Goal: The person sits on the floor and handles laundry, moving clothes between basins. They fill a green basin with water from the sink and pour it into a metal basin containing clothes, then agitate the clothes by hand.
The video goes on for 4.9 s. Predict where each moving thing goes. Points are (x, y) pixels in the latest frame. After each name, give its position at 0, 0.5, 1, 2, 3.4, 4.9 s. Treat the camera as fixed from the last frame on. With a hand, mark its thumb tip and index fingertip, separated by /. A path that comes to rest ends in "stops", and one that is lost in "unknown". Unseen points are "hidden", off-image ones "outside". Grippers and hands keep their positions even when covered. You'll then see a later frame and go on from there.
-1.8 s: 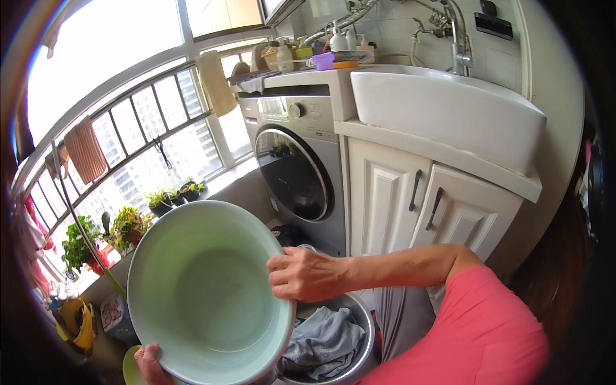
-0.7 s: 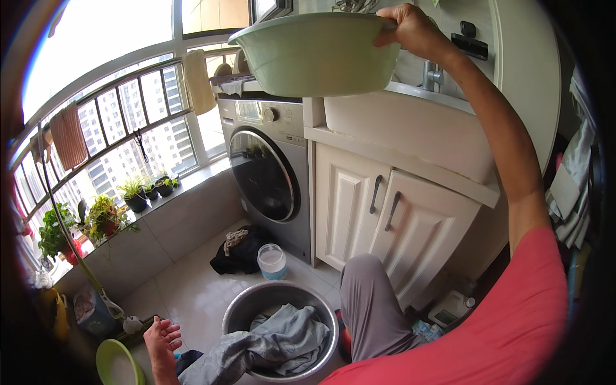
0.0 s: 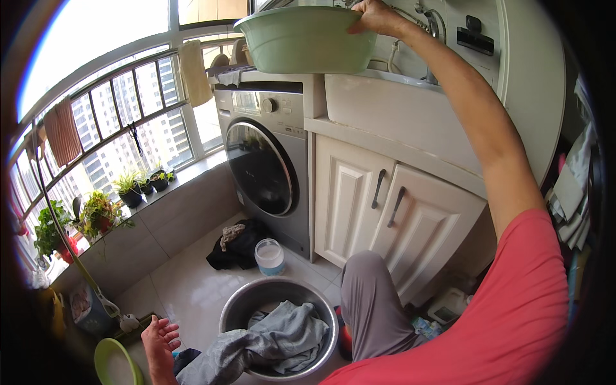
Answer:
pale green plastic basin: (307, 39) (320, 23) (373, 40) (380, 56) stops
left hand: (151, 316)/(165, 323) (152, 312)/(167, 320) (158, 314)/(171, 319) (173, 314)/(183, 320) (165, 313)/(175, 316) (169, 311)/(177, 313)
right hand: (350, 34)/(352, 28) (361, 14)/(361, 7) (409, 39)/(418, 27) (439, 64)/(441, 53) (445, 65)/(449, 63) (432, 76)/(439, 75)

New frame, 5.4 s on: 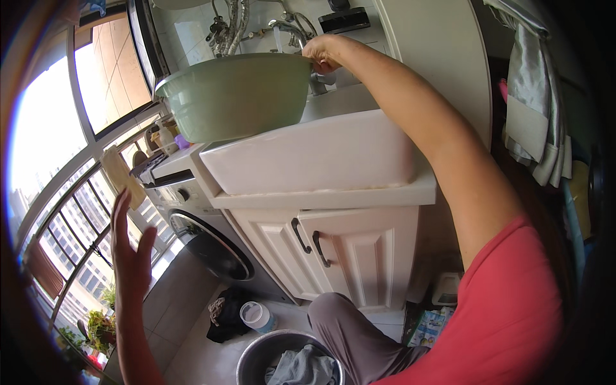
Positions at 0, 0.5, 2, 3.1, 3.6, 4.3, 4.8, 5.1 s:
pale green plastic basin: (238, 96) (250, 93) (239, 93) (237, 95) (238, 92) (239, 93) (235, 97) (239, 93)
chrome sink faucet: (303, 43) (303, 43) (314, 58) stops
left hand: (150, 228)/(128, 193) (202, 69)/(192, 68) (178, 91)/(171, 100) (175, 101)/(165, 94) (175, 100)/(166, 93) (180, 98)/(165, 91) (178, 104)/(162, 96) (182, 100)/(165, 92)
right hand: (300, 69)/(310, 58) (312, 56)/(316, 60) (324, 67)/(323, 66) (322, 71)/(326, 68) (330, 68)/(329, 67) (330, 66)/(331, 65) (336, 59)/(332, 56) (343, 49)/(339, 46)

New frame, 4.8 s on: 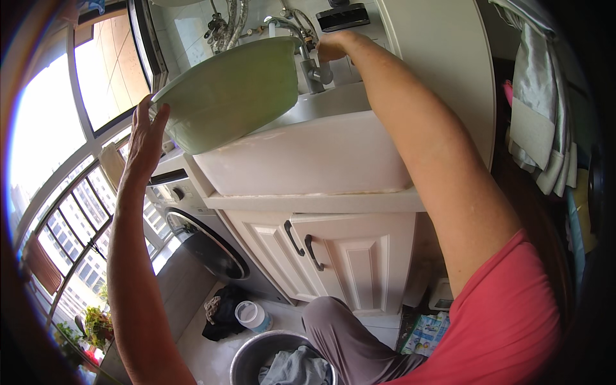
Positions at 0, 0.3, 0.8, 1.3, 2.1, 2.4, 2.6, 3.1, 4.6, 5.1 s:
left hand: (165, 104)/(151, 95) (169, 100)/(154, 92) (167, 102)/(152, 92) (174, 104)/(154, 89) (179, 114)/(153, 90) (180, 120)/(152, 90) (179, 122)/(152, 92) (178, 122)/(151, 92) (175, 126)/(148, 94) (175, 127)/(148, 93)
right hand: (336, 54)/(331, 51) (342, 43)/(338, 40) (344, 39)/(336, 40) (346, 36)/(339, 38) (348, 46)/(333, 43) stops

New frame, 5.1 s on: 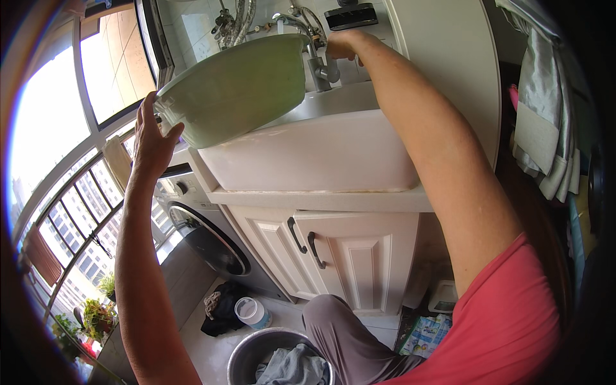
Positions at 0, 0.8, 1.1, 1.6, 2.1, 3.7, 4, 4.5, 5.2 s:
right hand: (351, 48)/(340, 45) (352, 49)/(339, 45) (352, 49)/(339, 44) (346, 49)/(335, 44) (352, 50)/(340, 43) (354, 51)/(341, 46) (354, 51)/(342, 46) (354, 52)/(342, 46) (339, 52)/(340, 46)

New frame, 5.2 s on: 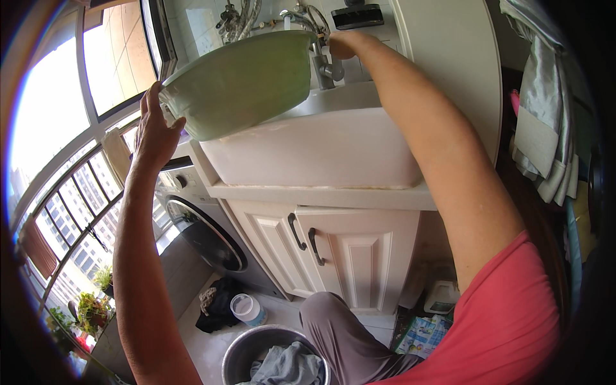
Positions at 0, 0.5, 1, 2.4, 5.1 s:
pale green plastic basin: (239, 85) (237, 85) (226, 94) hidden hidden
round metal basin: (276, 361) (276, 361) (276, 361) (276, 361) (267, 373)
chrome sink faucet: (319, 50) (317, 52) (304, 60) hidden hidden
left hand: (183, 119)/(158, 83) (181, 118)/(158, 82) (183, 118)/(158, 83) (178, 100)/(159, 66) outside
right hand: (345, 51)/(346, 45) (275, 19)/(282, 33) (274, 29)/(283, 28) (329, 42)/(334, 46) unknown

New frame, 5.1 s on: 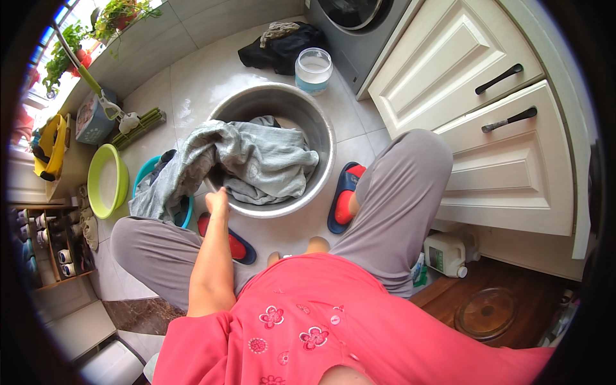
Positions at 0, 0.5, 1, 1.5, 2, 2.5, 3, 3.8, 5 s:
round metal basin: (269, 150) (265, 151) (279, 144) (295, 143) stops
left hand: (225, 186)/(221, 195) (284, 204)/(275, 194) (278, 205)/(269, 195) (278, 200)/(267, 187) (275, 197)/(266, 187) (274, 197)/(266, 187) (274, 197)/(265, 188) (275, 199)/(268, 192) (280, 202)/(271, 195)

